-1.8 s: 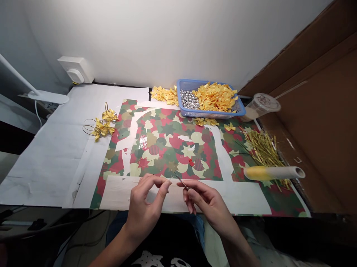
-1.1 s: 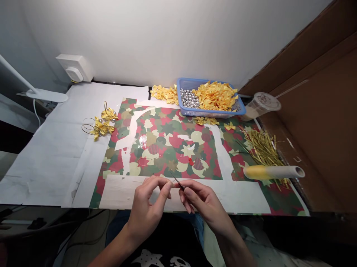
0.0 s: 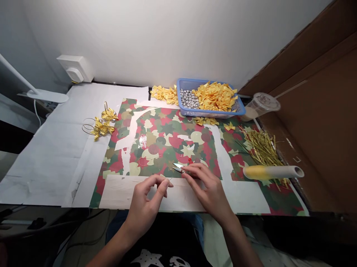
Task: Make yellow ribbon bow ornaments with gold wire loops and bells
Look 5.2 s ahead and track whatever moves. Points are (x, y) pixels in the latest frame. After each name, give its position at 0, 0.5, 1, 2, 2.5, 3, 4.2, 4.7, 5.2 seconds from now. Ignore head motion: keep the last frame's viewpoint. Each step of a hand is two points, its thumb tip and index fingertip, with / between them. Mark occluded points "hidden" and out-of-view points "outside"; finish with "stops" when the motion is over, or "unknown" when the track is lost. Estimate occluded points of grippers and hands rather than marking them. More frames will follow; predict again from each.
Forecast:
sewing needle: (169, 182) (172, 183) (172, 181) (168, 179) (87, 172) (89, 180) hidden hidden hidden
length of thin yellow thread: (175, 184) (175, 182) (177, 180) (190, 185) (157, 183) (125, 185) (145, 183) (150, 194) (152, 200)
left hand: (168, 179)/(167, 195) (171, 182)/(172, 196) (170, 179)/(168, 196) (164, 179)/(165, 191) (87, 176)/(92, 176) (88, 181)/(94, 183) (129, 183)/(134, 182) (136, 196)/(139, 188) (148, 199)/(151, 202)
right hand: (186, 174)/(180, 170) (177, 177)/(179, 184) (181, 176)/(179, 177) (206, 160)/(204, 156) (218, 160)/(212, 158) (150, 181)/(141, 184) (157, 184)/(158, 193) (157, 189)/(157, 198) (158, 197)/(157, 204)

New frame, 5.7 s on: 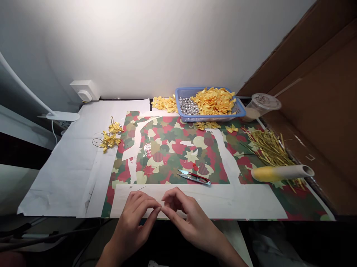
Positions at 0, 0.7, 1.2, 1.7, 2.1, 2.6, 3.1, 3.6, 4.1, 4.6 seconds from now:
length of thin yellow thread: (161, 208) (162, 214) (161, 220) (161, 219) (164, 216) (164, 217) (162, 219) stops
left hand: (156, 205)/(159, 211) (155, 213)/(161, 222) (154, 217)/(159, 231) (154, 213)/(156, 235) (155, 219)/(160, 213) (155, 215)/(162, 223) (154, 214)/(160, 231) (156, 216)/(161, 224) (155, 215)/(161, 224) (155, 216)/(157, 233)
right hand: (163, 207)/(164, 208) (167, 214)/(163, 219) (166, 221)/(163, 227) (166, 219)/(164, 227) (169, 214)/(167, 220) (168, 216)/(165, 222) (167, 220)/(161, 222) (168, 217)/(165, 223) (167, 217)/(164, 223) (166, 219)/(162, 223)

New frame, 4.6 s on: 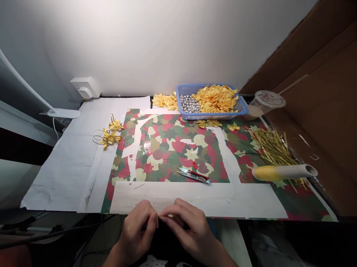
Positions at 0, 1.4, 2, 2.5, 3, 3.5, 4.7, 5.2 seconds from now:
sewing needle: (139, 186) (139, 186) (140, 185) (138, 193) (136, 202) (132, 212) (159, 182) (161, 182)
length of thin yellow thread: (158, 216) (158, 222) (169, 206) (172, 199) (172, 194) (170, 197) hidden hidden
left hand: (152, 213)/(155, 229) (152, 218)/(156, 235) (139, 188)/(139, 192) (137, 187)/(137, 194) (130, 189)/(135, 198) (131, 211)/(130, 217) (158, 186)/(152, 184) unknown
right hand: (164, 216)/(160, 220) (164, 223)/(160, 230) (174, 204)/(171, 209) (175, 196)/(173, 202) (174, 192)/(172, 199) (171, 197)/(172, 200) (186, 200)/(185, 206) unknown

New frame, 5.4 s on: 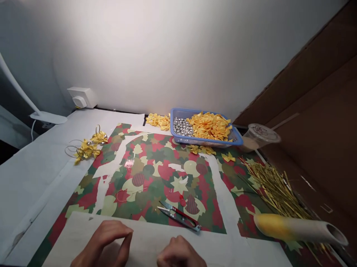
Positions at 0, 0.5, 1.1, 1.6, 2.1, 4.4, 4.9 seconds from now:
sewing needle: (132, 224) (134, 225) (136, 226) (175, 161) (161, 168) (169, 182) (172, 188)
length of thin yellow thread: hidden (162, 254) (174, 254) (177, 235) (181, 229) (176, 222) (176, 222)

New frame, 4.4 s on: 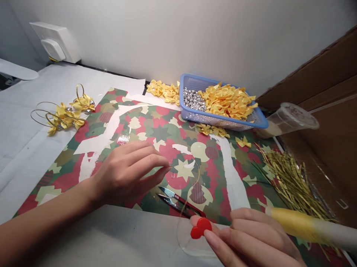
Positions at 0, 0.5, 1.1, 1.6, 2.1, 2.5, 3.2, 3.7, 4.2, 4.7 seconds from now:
red needle threader: hidden hidden (196, 213) (195, 187) (193, 186) (191, 188) (191, 187) (190, 188) (180, 198) (176, 192)
sewing needle: (172, 167) (175, 175) (176, 175) (179, 175) (179, 174) (179, 171) (181, 173) (185, 186) (184, 183) (182, 180)
left hand: (165, 165)/(166, 171) (167, 173)/(168, 176) (169, 173)/(169, 178) (172, 173)/(173, 180) (172, 173)/(172, 178) (172, 171)/(172, 175) (176, 175)/(174, 180) (183, 186)/(181, 190) (183, 189)/(182, 196) (182, 179)/(178, 186)

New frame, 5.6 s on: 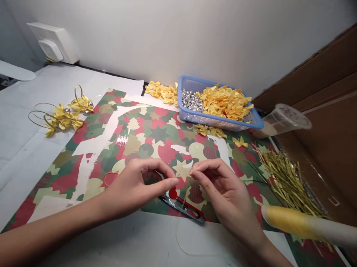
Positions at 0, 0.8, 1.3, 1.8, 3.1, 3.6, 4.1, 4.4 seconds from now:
sewing needle: (180, 179) (182, 183) (181, 185) (182, 186) (175, 190) (174, 189) (171, 184) (179, 181)
left hand: (181, 179)/(176, 188) (183, 181)/(177, 190) (181, 184)/(176, 191) (181, 187)/(177, 194) (172, 190)/(171, 196) (169, 189)/(169, 195) (167, 183)/(165, 190) (177, 179)/(173, 187)
right hand: (195, 171)/(197, 174) (191, 183)/(196, 182) (192, 188)/(198, 190) (192, 187)/(195, 190) (186, 192)/(186, 192) (186, 194)/(186, 194) (187, 186)/(187, 189) (187, 185)/(188, 187)

